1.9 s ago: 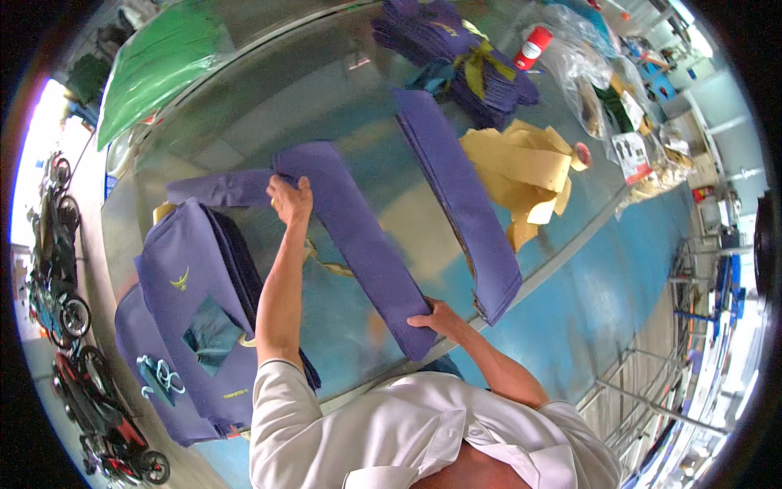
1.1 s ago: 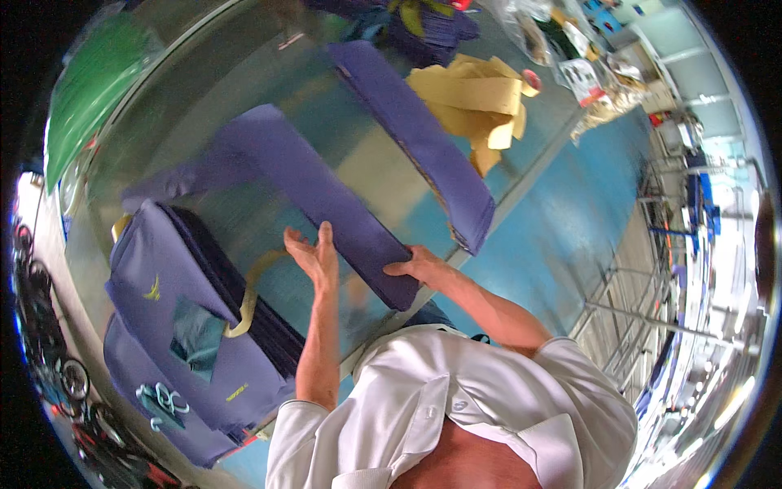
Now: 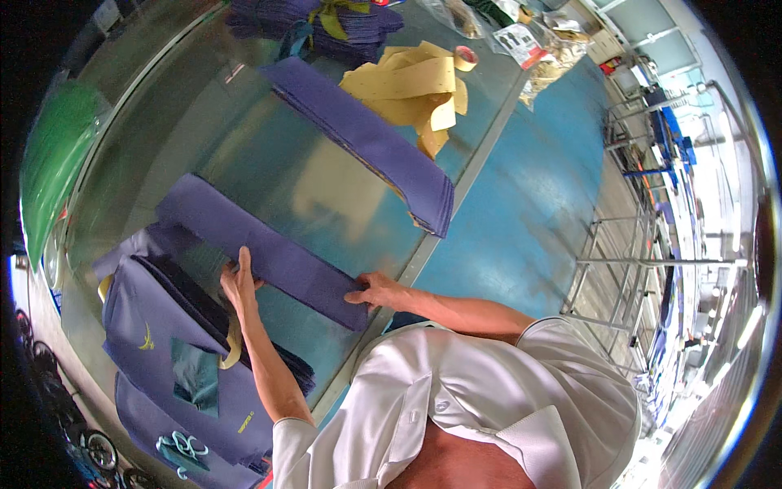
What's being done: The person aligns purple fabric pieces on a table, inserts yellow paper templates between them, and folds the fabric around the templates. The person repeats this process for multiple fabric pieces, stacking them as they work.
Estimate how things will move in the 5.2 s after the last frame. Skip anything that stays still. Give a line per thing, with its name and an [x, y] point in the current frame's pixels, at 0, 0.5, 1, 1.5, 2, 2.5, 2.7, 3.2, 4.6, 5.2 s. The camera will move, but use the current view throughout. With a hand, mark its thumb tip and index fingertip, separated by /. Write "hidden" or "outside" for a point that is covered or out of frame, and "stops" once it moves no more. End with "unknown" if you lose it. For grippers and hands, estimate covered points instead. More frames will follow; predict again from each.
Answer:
stool with square beige seat: hidden hidden hidden hidden [436, 249] [447, 283] [446, 282] [456, 277] hidden hidden
left hand: [244, 248]/[237, 259] [359, 229]/[338, 210] [382, 237]/[354, 221] [387, 237]/[359, 219] [382, 234]/[359, 218] [390, 231]/[365, 217] [390, 231]/[368, 216] [386, 250]/[366, 224] [385, 221]/[372, 219] [410, 218]/[402, 210]
right hand: [348, 300]/[354, 293] [424, 287]/[422, 293] [377, 228]/[374, 220] [369, 223]/[368, 215] [453, 264]/[453, 259] [461, 301]/[472, 303] [460, 283]/[486, 261] [454, 283]/[469, 250] [474, 212]/[473, 211] [431, 211]/[424, 197]

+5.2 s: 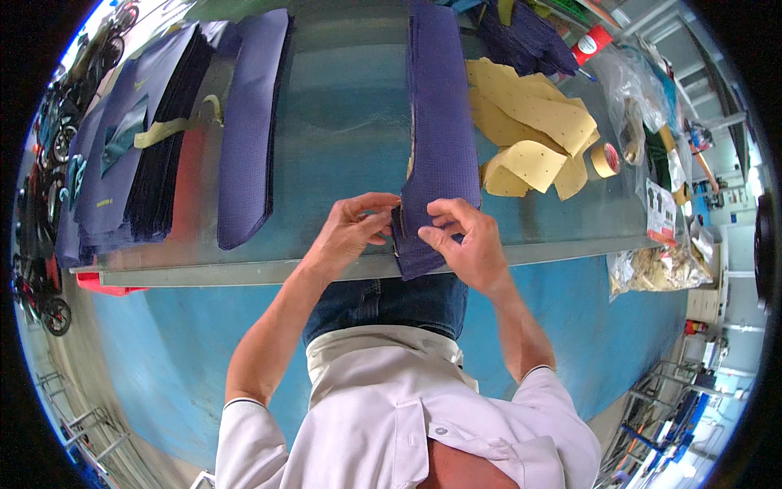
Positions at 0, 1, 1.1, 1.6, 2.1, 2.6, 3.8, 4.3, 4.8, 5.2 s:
bundle of curved purple fabric pieces: [441, 128] [441, 118] [440, 118] [439, 117] [443, 110] [439, 103] [337, 105] [334, 138] stops
yellow perforated paper template: hidden hidden hidden hidden [439, 116] [439, 116] [439, 116] [439, 116] [449, 131] [451, 125]
left hand: [393, 211]/[398, 203] [420, 221]/[411, 220] [406, 218]/[404, 219] [415, 221]/[405, 218] [392, 194]/[380, 181] [438, 145]/[443, 138] [347, 26]/[329, 23] [328, 76]/[306, 61] [398, 208]/[379, 207] [388, 187]/[377, 195]
right hand: [422, 230]/[433, 209] [429, 190]/[425, 201] [427, 189]/[424, 201] [417, 211]/[419, 206] [469, 190]/[470, 186] [472, 200]/[502, 180] [354, 221]/[364, 200] [337, 239]/[339, 238] [472, 226]/[479, 216] [492, 216]/[496, 211]

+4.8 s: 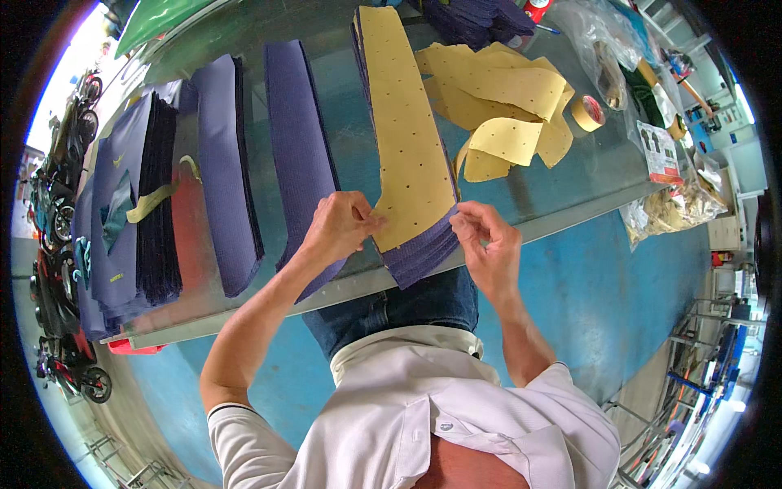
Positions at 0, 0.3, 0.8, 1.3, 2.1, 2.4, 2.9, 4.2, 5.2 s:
yellow perforated paper template: [407, 134] [403, 130] [415, 185] [535, 47] [506, 83] stops
left hand: [382, 220]/[365, 223] [364, 204]/[357, 214] [412, 320]/[412, 319] [381, 247]/[366, 218] [375, 238]/[376, 224] [376, 239]/[387, 221] [380, 244]/[376, 218] [398, 232]/[386, 219] [405, 215]/[404, 203]
right hand: [455, 222]/[460, 210] [474, 207]/[478, 200] [416, 167]/[400, 140] [571, 45]/[569, 36] [416, 278]/[412, 221] [396, 272]/[412, 229] [431, 230]/[426, 219] [441, 219]/[430, 211] [456, 219]/[472, 201]

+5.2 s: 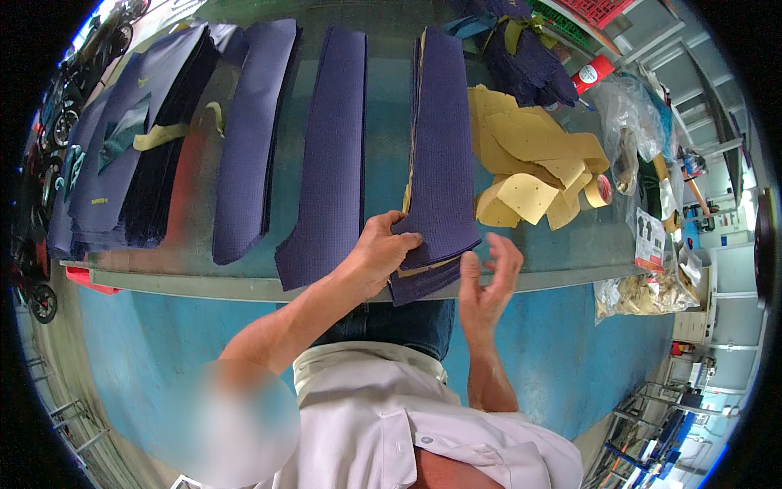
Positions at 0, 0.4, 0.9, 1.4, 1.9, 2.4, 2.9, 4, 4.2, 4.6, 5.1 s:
bundle of curved purple fabric pieces: [441, 153] [451, 154] [448, 206] [368, 144] [344, 144] [338, 148] [333, 163] stops
yellow perforated paper template: [444, 144] [444, 144] [444, 144] [444, 144] [444, 144] [444, 144] [444, 144] [450, 161] stops
left hand: [418, 236]/[417, 224] [438, 223]/[435, 220] [442, 116]/[442, 109] [359, 55]/[359, 36] [330, 76]/[325, 72] [328, 88]/[318, 82] [339, 92]/[322, 64] [388, 245]/[381, 228] [388, 244]/[381, 228] [390, 254]/[379, 236] [385, 254]/[375, 234]
right hand: [468, 254]/[485, 241] [469, 239]/[463, 223] [453, 323]/[452, 294] [381, 275]/[382, 244] [346, 254]/[348, 239] [342, 248]/[341, 235] [339, 325]/[334, 312] [471, 231]/[477, 239] [473, 229]/[472, 235] [476, 229]/[473, 236] [485, 231]/[488, 233]

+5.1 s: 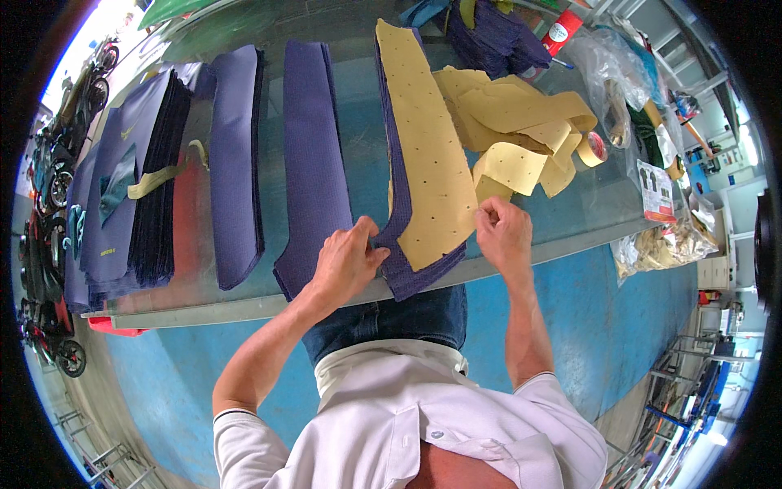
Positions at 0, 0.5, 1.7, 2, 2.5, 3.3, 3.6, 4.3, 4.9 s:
yellow perforated paper template: [428, 147] [410, 149] [569, 108] [567, 137] stops
bundle of curved purple fabric pieces: [397, 177] [397, 177] [397, 177] [397, 177] [417, 150] [419, 152] stops
left hand: [383, 252]/[370, 235] [414, 269]/[401, 195] [377, 258]/[368, 232] [367, 275]/[374, 262] [383, 285]/[390, 269] [383, 287]/[389, 271] [391, 276]/[401, 266] [406, 262]/[406, 262] [390, 265]/[383, 247]
right hand: [479, 212]/[482, 214] [450, 237]/[442, 238] [562, 74]/[581, 81] [422, 249]/[424, 216] [411, 288]/[406, 244] [413, 263]/[419, 246] [412, 280]/[418, 247] [424, 268]/[427, 256] [440, 247]/[436, 241]

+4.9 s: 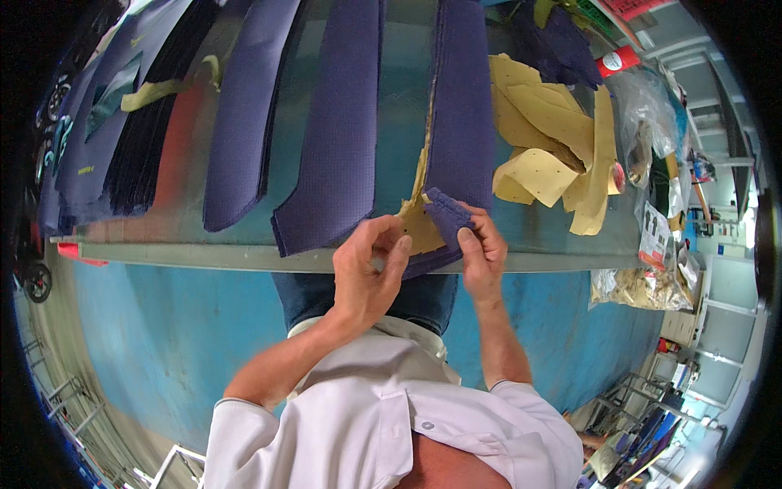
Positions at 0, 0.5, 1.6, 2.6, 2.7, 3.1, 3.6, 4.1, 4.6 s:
left hand: [405, 238]/[398, 217] [425, 208]/[421, 199] [436, 194]/[442, 211] [430, 242]/[434, 231] [436, 246]/[433, 232] [442, 266]/[429, 236] [450, 279]/[433, 236] [443, 274]/[437, 233] [439, 270]/[436, 234]
right hand: [458, 231]/[455, 224] [494, 238]/[498, 229] [477, 230]/[459, 212] [464, 261]/[474, 243] [445, 262]/[451, 241] [448, 252]/[448, 234] [442, 242]/[443, 225] [446, 244]/[449, 223] [454, 242]/[453, 237]

